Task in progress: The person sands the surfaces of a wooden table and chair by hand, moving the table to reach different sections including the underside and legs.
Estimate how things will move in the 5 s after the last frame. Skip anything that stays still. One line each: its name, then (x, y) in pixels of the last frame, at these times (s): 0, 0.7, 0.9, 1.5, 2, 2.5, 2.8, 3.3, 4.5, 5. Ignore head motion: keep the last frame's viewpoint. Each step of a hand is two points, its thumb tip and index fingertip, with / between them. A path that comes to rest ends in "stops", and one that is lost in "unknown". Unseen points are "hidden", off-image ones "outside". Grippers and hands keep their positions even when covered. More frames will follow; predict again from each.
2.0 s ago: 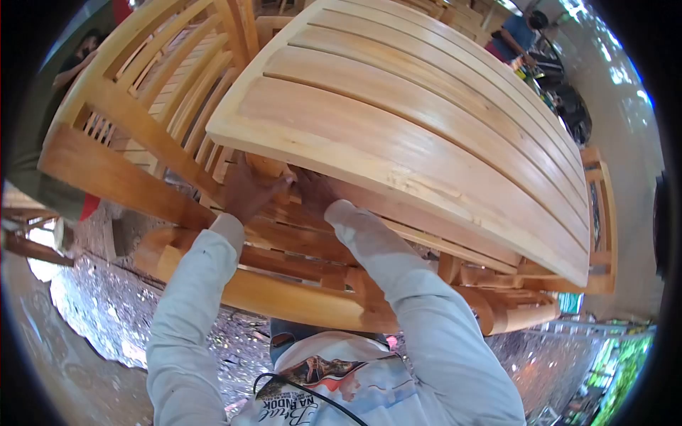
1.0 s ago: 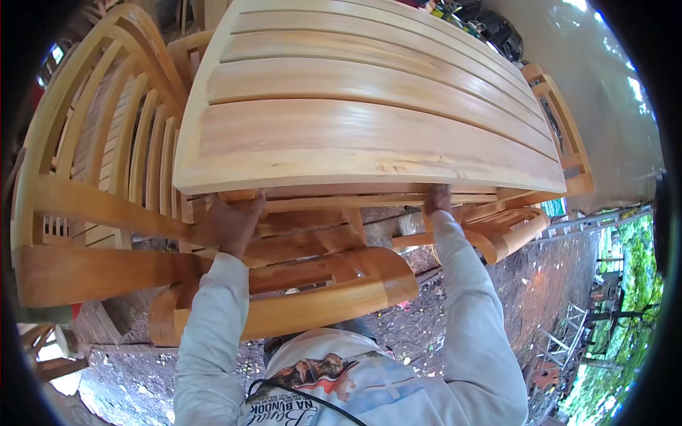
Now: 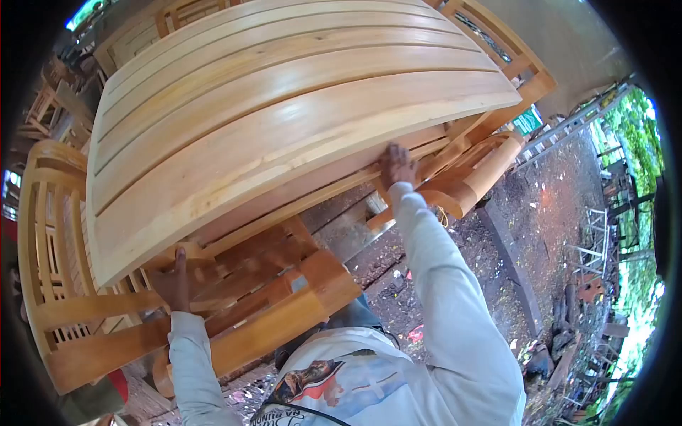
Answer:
dark grey sandpaper piece: (392, 148) (405, 143) (408, 142) (417, 139) hidden hidden hidden hidden hidden hidden
left hand: (179, 250)/(163, 251) (84, 204)/(64, 180) (234, 125)/(223, 80) (246, 128)/(222, 92) (240, 126)/(221, 96) (233, 133)/(214, 101) (244, 125)/(226, 95) (244, 127)/(223, 100) (240, 127)/(219, 99) (233, 128)/(215, 101)
right hand: (385, 159)/(392, 146) (332, 179)/(335, 159) (381, 149)/(389, 137) (381, 144)/(389, 135) (395, 140)/(402, 131) (413, 129)/(419, 123) (416, 128)/(421, 123) (414, 125)/(418, 123) (409, 137)/(413, 137) (420, 138)/(424, 140)

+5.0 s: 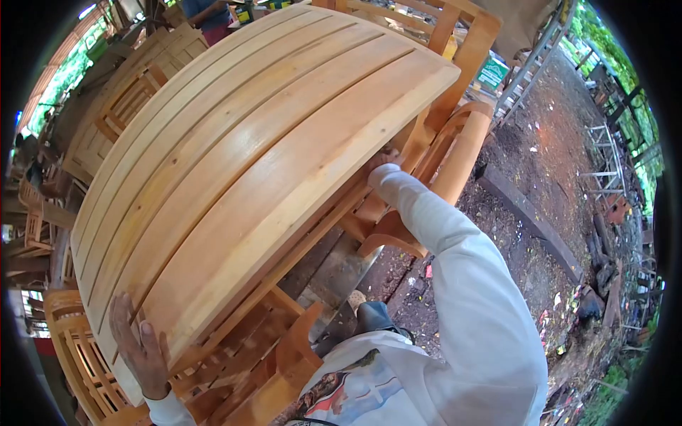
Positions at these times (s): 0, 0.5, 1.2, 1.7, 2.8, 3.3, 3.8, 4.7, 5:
dark grey sandpaper piece: hidden (378, 163) (361, 183) (343, 199) (258, 284) (277, 269) (245, 293) (203, 346) (199, 346)
left hand: (141, 322)/(124, 297) (140, 322)/(122, 298) (142, 324)/(121, 298) (143, 328)/(120, 305) (146, 327)/(122, 309) (101, 371)/(90, 360) (111, 361)/(101, 353) (108, 368)/(104, 364) (109, 366)/(104, 361)
right hand: (365, 163)/(371, 163) (367, 175)/(374, 172) (356, 201)/(361, 180) (335, 230)/(335, 205) (282, 300)/(260, 286) (303, 279)/(279, 267) (271, 305)/(247, 301) (222, 354)/(204, 348) (212, 349)/(196, 343)

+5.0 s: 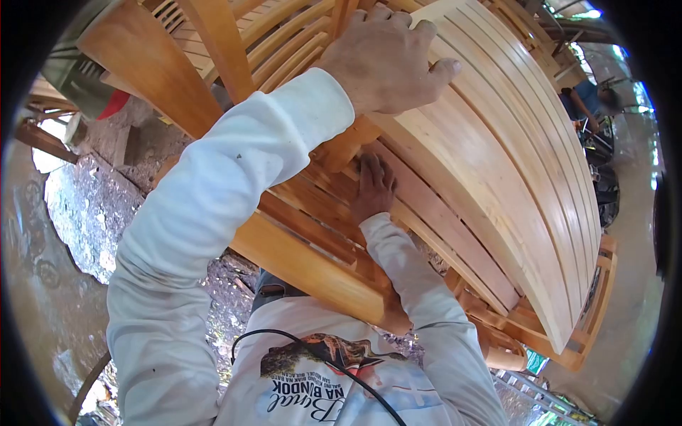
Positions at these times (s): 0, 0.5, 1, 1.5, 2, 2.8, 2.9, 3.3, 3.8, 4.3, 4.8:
dark grey sandpaper piece: (360, 162) (362, 162) (365, 160) (433, 233) (489, 293) (440, 302) (452, 301) (506, 321) (545, 340) hidden hidden
left hand: (449, 64)/(417, 32) (445, 70)/(422, 33) (445, 69)/(423, 33) (448, 68)/(428, 30) (455, 70)/(450, 36) (513, 268)/(552, 241) (515, 274)/(554, 259) (519, 291)/(557, 273) (521, 306)/(561, 266) (522, 303)/(561, 269) (520, 299)/(561, 269)
right hand: (358, 181)/(365, 159) (343, 188)/(347, 169) (343, 183)/(354, 161) (427, 262)/(429, 236) (479, 301)/(490, 287) (442, 310)/(446, 304) (452, 309)/(456, 301) (501, 328)/(509, 323) (546, 330)/(553, 336) stops

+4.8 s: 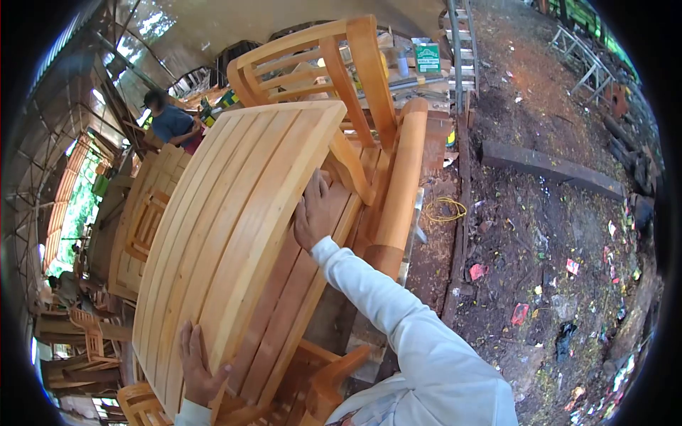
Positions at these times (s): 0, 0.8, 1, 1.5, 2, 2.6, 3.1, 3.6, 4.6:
dark grey sandpaper piece: hidden hidden (254, 310) (257, 299) (247, 331) (241, 352) (278, 365) (282, 353) (249, 364)
left hand: (231, 367)/(195, 327) (230, 365)/(196, 327) (229, 365)/(197, 328) (227, 365)/(195, 331) (226, 364)/(194, 333) (224, 363)/(194, 334) (238, 416)/(224, 407) (278, 361)/(271, 357) (265, 359)/(236, 370)
right hand: (303, 189)/(312, 162) (283, 202)/(286, 183) (243, 335)/(235, 309) (242, 312)/(237, 288) (241, 354)/(232, 333) (245, 375)/(228, 363) (284, 356)/(280, 356) (281, 342)/(282, 337) (201, 298)/(196, 292)

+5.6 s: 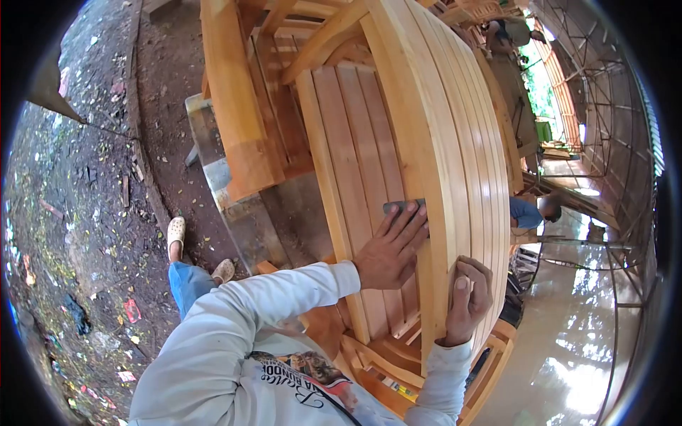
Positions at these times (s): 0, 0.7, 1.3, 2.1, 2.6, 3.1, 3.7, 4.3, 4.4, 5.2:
dark grey sandpaper piece: (403, 208) (389, 143) (393, 170) (363, 73) (366, 27) (365, 25) (357, 26) hidden hidden hidden
left hand: (410, 256)/(427, 222) (391, 166)/(411, 131) (386, 202)/(417, 170) (375, 96)/(390, 58) (365, 48)/(372, 15) (375, 39)/(379, 12) (355, 41)/(365, 18) (355, 24)/(360, 10) (368, 26)/(374, 11) (370, 36)/(373, 9)

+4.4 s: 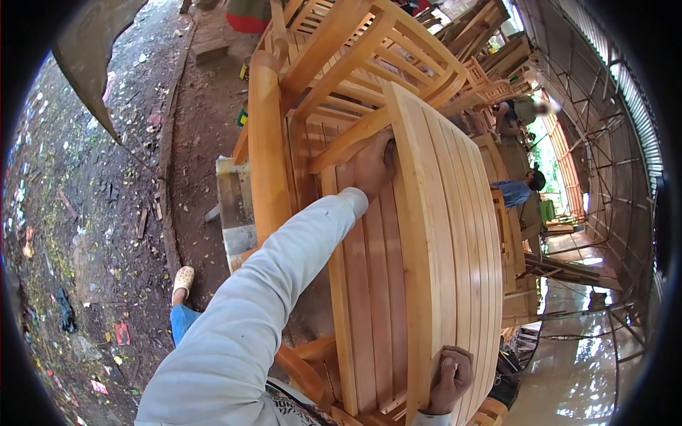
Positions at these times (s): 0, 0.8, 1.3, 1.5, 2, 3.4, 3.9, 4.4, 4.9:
dark grey sandpaper piece: hidden hidden (382, 212) (385, 236) (392, 293) (310, 318) (308, 296) (343, 300) (341, 219)
left hand: (390, 144)/(397, 130) (390, 151)/(396, 126) (403, 219)/(407, 188) (407, 158)/(400, 133) (401, 323)/(422, 305) (346, 300)/(352, 275) (315, 257)/(307, 257) (342, 285)/(333, 276) (346, 193)/(345, 191)
right hand: (451, 358)/(445, 354) (450, 357)/(444, 354) (451, 357)/(445, 355) (452, 357)/(447, 354) (451, 360)/(448, 355) (319, 327)/(314, 331) (324, 309)/(321, 299) (355, 310)/(353, 297) (345, 229)/(338, 227)

